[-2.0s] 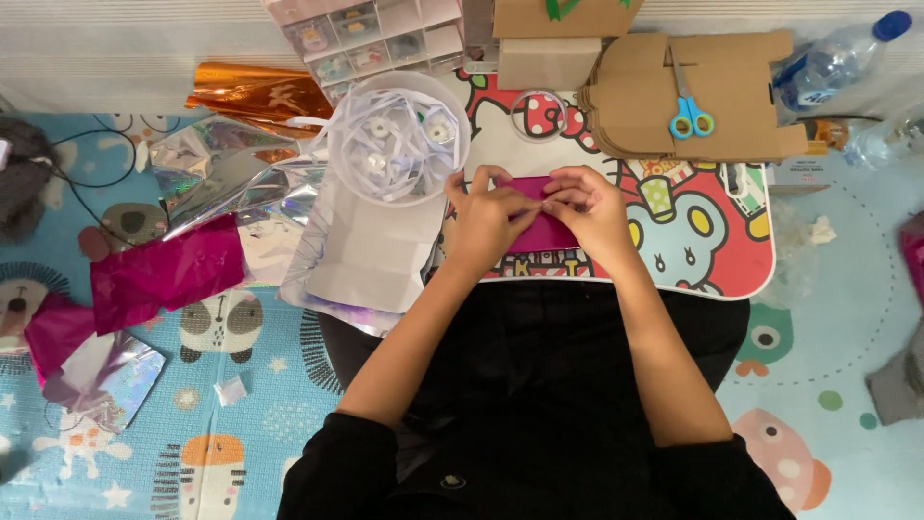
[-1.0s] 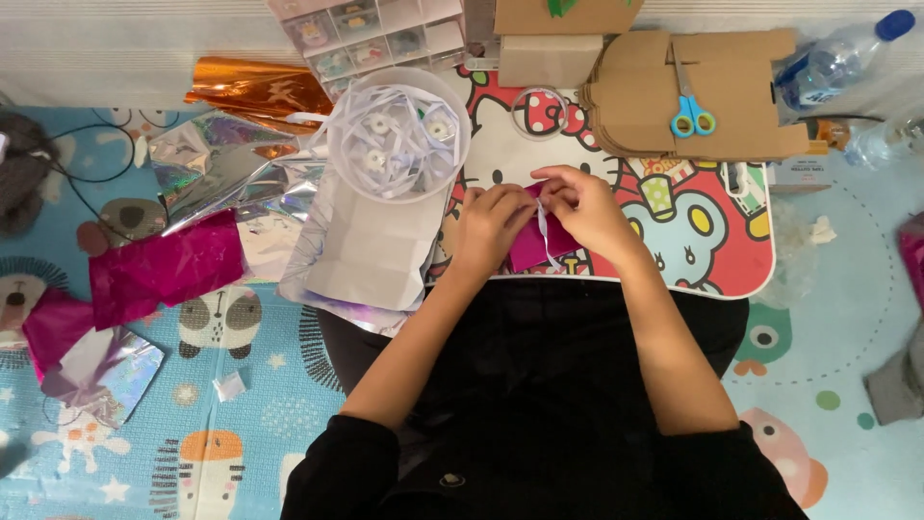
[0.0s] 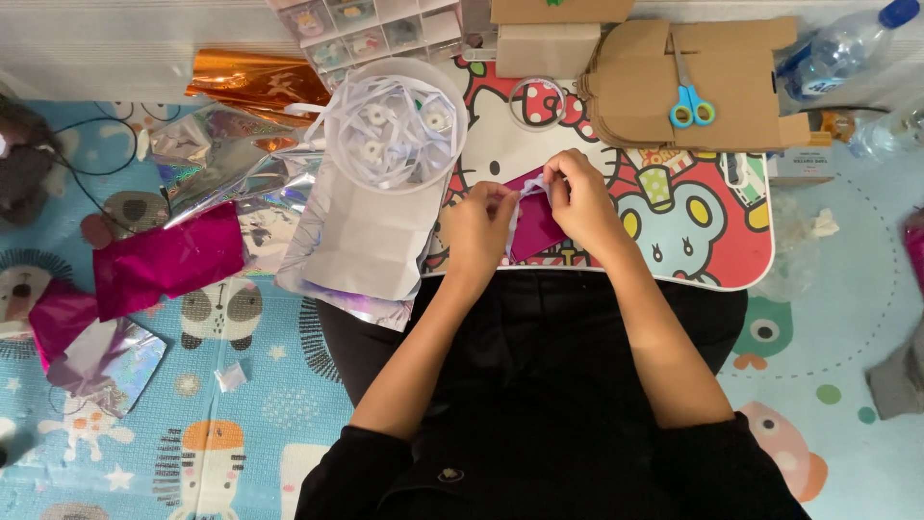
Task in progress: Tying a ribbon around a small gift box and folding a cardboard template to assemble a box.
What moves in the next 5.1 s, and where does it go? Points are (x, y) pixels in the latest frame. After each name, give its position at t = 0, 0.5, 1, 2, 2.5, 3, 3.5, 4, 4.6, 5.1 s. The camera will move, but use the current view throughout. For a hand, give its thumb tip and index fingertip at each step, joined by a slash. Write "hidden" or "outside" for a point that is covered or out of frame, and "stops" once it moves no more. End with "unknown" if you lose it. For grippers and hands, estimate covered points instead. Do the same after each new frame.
magenta wrapped gift box: (533, 215) (528, 211) (526, 209) (524, 214) (523, 210) (524, 208) (529, 201) (529, 200) (537, 184) (536, 184)
left hand: (514, 197)/(507, 201) (499, 197)/(498, 206) (496, 199)/(494, 207) (491, 202)/(501, 187) (539, 261)/(554, 222) (513, 204)/(521, 193) (514, 203)/(538, 181) (497, 182)/(512, 151) (491, 182)/(489, 150) (513, 190)/(499, 147)
right hand: (555, 176)/(548, 183) (563, 175)/(561, 183) (563, 179)/(561, 186) (536, 189)/(535, 179) (533, 197)/(533, 188) (537, 199)/(538, 196) (549, 208)/(550, 208) (570, 194)/(569, 187) (563, 207)/(580, 176) (557, 212)/(575, 171)

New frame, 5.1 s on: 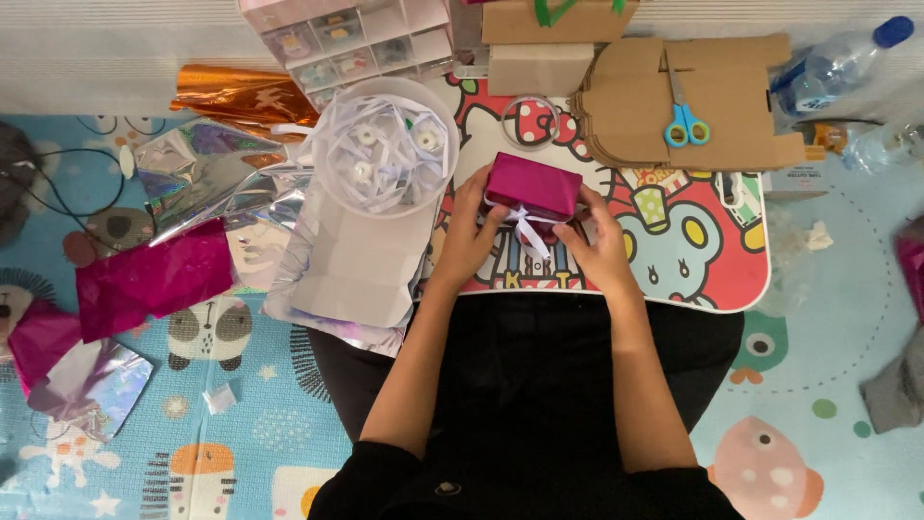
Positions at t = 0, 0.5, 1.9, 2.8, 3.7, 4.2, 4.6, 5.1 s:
magenta wrapped gift box: (531, 198) (539, 206) (544, 206) (573, 68) hidden hidden hidden hidden
white satin ribbon: (521, 218) (536, 217) (546, 199) (575, 81) outside outside stops
blue-handled scissors: (681, 111) (681, 111) (681, 111) (681, 111) (681, 111) (672, 117) (589, 139) (512, 112)
left hand: (508, 204)/(494, 161) (517, 217)/(499, 181) (502, 202)/(499, 170) (484, 192)/(500, 181) (491, 208)/(498, 206) (487, 208)/(496, 209) (487, 202)/(498, 205) (486, 201)/(497, 206)
right hand: (552, 225)/(571, 183) (560, 219)/(565, 194) (575, 208)/(571, 212) (598, 109)/(662, 19) unknown

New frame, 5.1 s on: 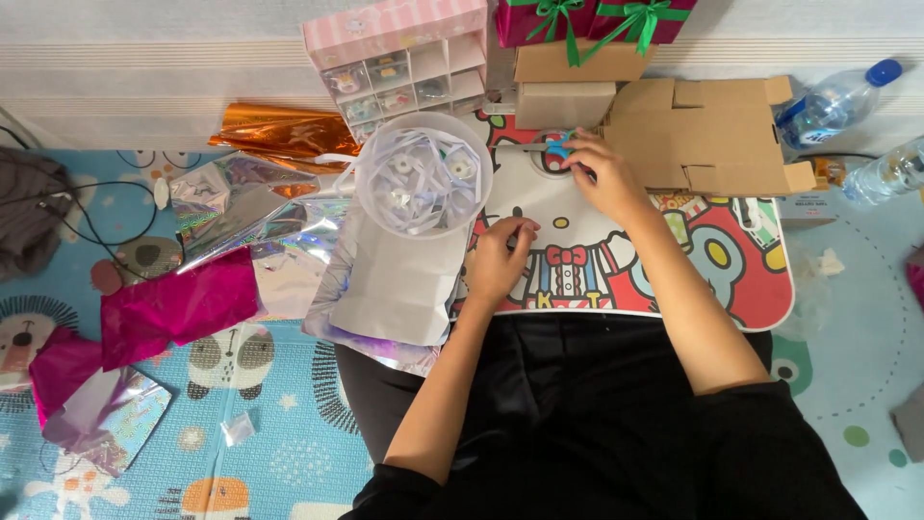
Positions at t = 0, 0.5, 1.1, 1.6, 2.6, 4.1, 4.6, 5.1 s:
brown cardboard box template: (702, 136) (702, 133) (712, 133) (717, 141) (910, 166) (570, 283) (582, 296) (581, 306)
left hand: (525, 228)/(534, 233) (526, 228)/(537, 233) (527, 229)/(538, 233) (529, 228)/(538, 232) (533, 235)/(539, 231) (539, 227)/(533, 248) (561, 215)/(545, 241) (568, 229)/(543, 251)
right hand: (577, 168)/(569, 169) (628, 194)/(640, 164) (660, 178)/(650, 156) (656, 189)/(658, 186) outside (623, 211)/(606, 207) (585, 217)/(583, 234) (581, 235)/(597, 266)

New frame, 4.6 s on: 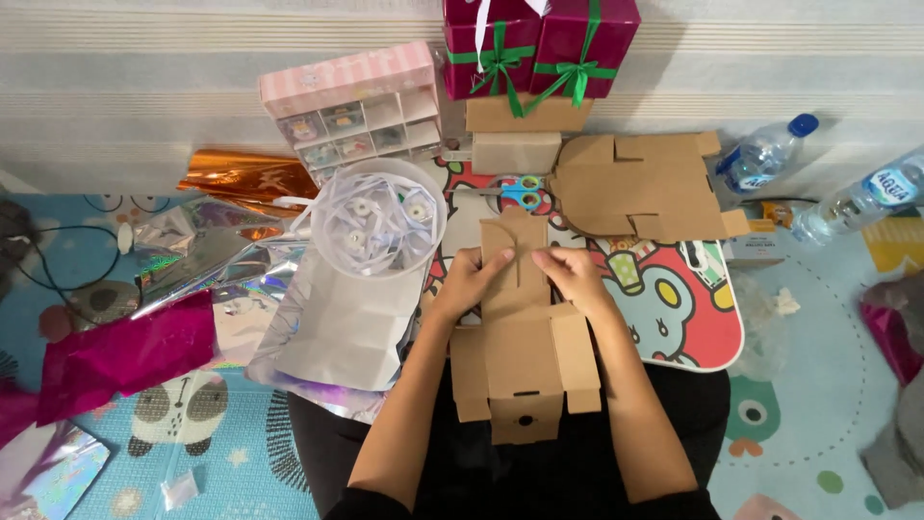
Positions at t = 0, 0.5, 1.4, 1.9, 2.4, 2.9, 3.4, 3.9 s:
brown cardboard box template: (521, 332) (518, 346) (516, 356) (518, 359) (516, 359) (522, 331) (537, 291) (479, 251)
left hand: (510, 254)/(497, 279) (517, 267)/(494, 289) (519, 278)/(511, 238) (512, 261)/(506, 249) (513, 264)/(511, 253) (492, 245)/(508, 239) (495, 271)/(491, 259) (469, 225)/(479, 240)
right hand: (535, 255)/(535, 271) (531, 272)/(548, 303) (524, 264)/(535, 258) (518, 268)/(512, 254) (515, 263)/(533, 285) (560, 241)/(570, 270) (627, 227)/(580, 239) (556, 288)/(518, 258)

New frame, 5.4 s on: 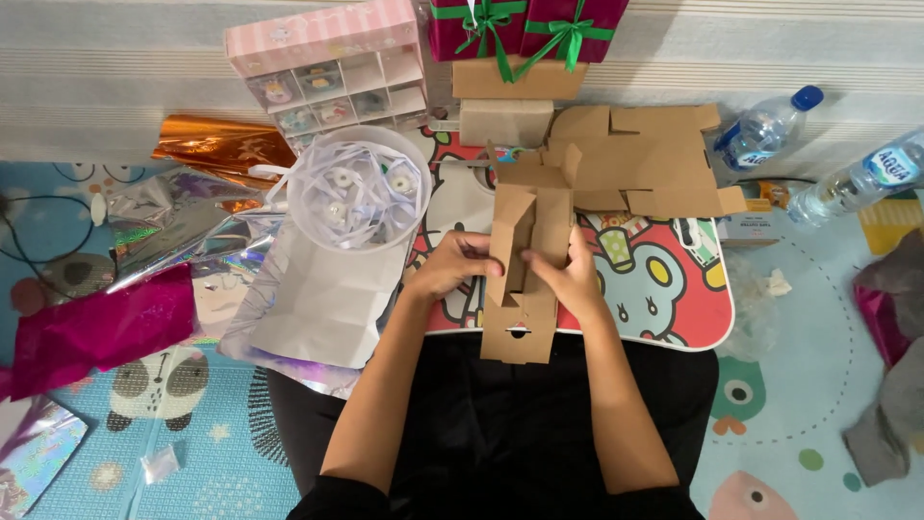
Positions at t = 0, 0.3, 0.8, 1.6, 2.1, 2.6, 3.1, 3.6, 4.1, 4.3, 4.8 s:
brown cardboard box template: (527, 253) (534, 239) (511, 243) (503, 238) (501, 244) (500, 256) (510, 253) stops
left hand: (502, 277)/(508, 245) (502, 275)/(509, 240) (493, 255)/(499, 233) (485, 246)/(490, 226) (489, 248)/(489, 230) (498, 262)/(491, 256) (503, 247)/(496, 247) (497, 240)/(484, 257) (490, 235)/(480, 251) (491, 232)/(482, 248) (492, 234)/(485, 233)
right hand: (521, 257)/(547, 228) (496, 269)/(579, 213) (505, 270)/(542, 207) (479, 293)/(498, 243) (497, 261)/(536, 211) (512, 254)/(535, 225) (521, 248)/(523, 240) (520, 246)/(560, 231) (561, 263)/(569, 218) (567, 252)/(573, 236) (549, 256)/(561, 229)

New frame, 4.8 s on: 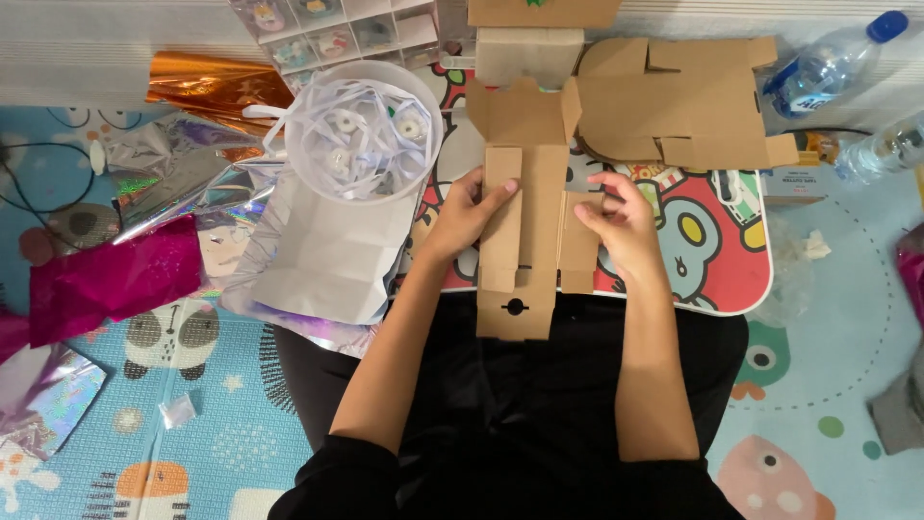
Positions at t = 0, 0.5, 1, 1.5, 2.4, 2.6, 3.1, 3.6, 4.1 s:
brown cardboard box template: (531, 207) (527, 207) (532, 205) (541, 210) (542, 229) (539, 230) (548, 220) (537, 252) (534, 243)
left hand: (513, 182)/(506, 182) (493, 198)/(508, 172) (476, 205)/(486, 177) (493, 215)/(492, 172) (507, 197)/(503, 185) (499, 192)/(501, 179) (523, 204)/(518, 184) (514, 203)/(543, 174) (515, 185)/(535, 170)
right hand: (575, 208)/(589, 178) (582, 197)/(593, 175) (590, 192)/(600, 168) (595, 199)/(604, 158) (573, 206)/(579, 197) (597, 200)/(585, 193) (584, 188)/(595, 185) (576, 192)/(577, 183) (565, 203)/(573, 155)

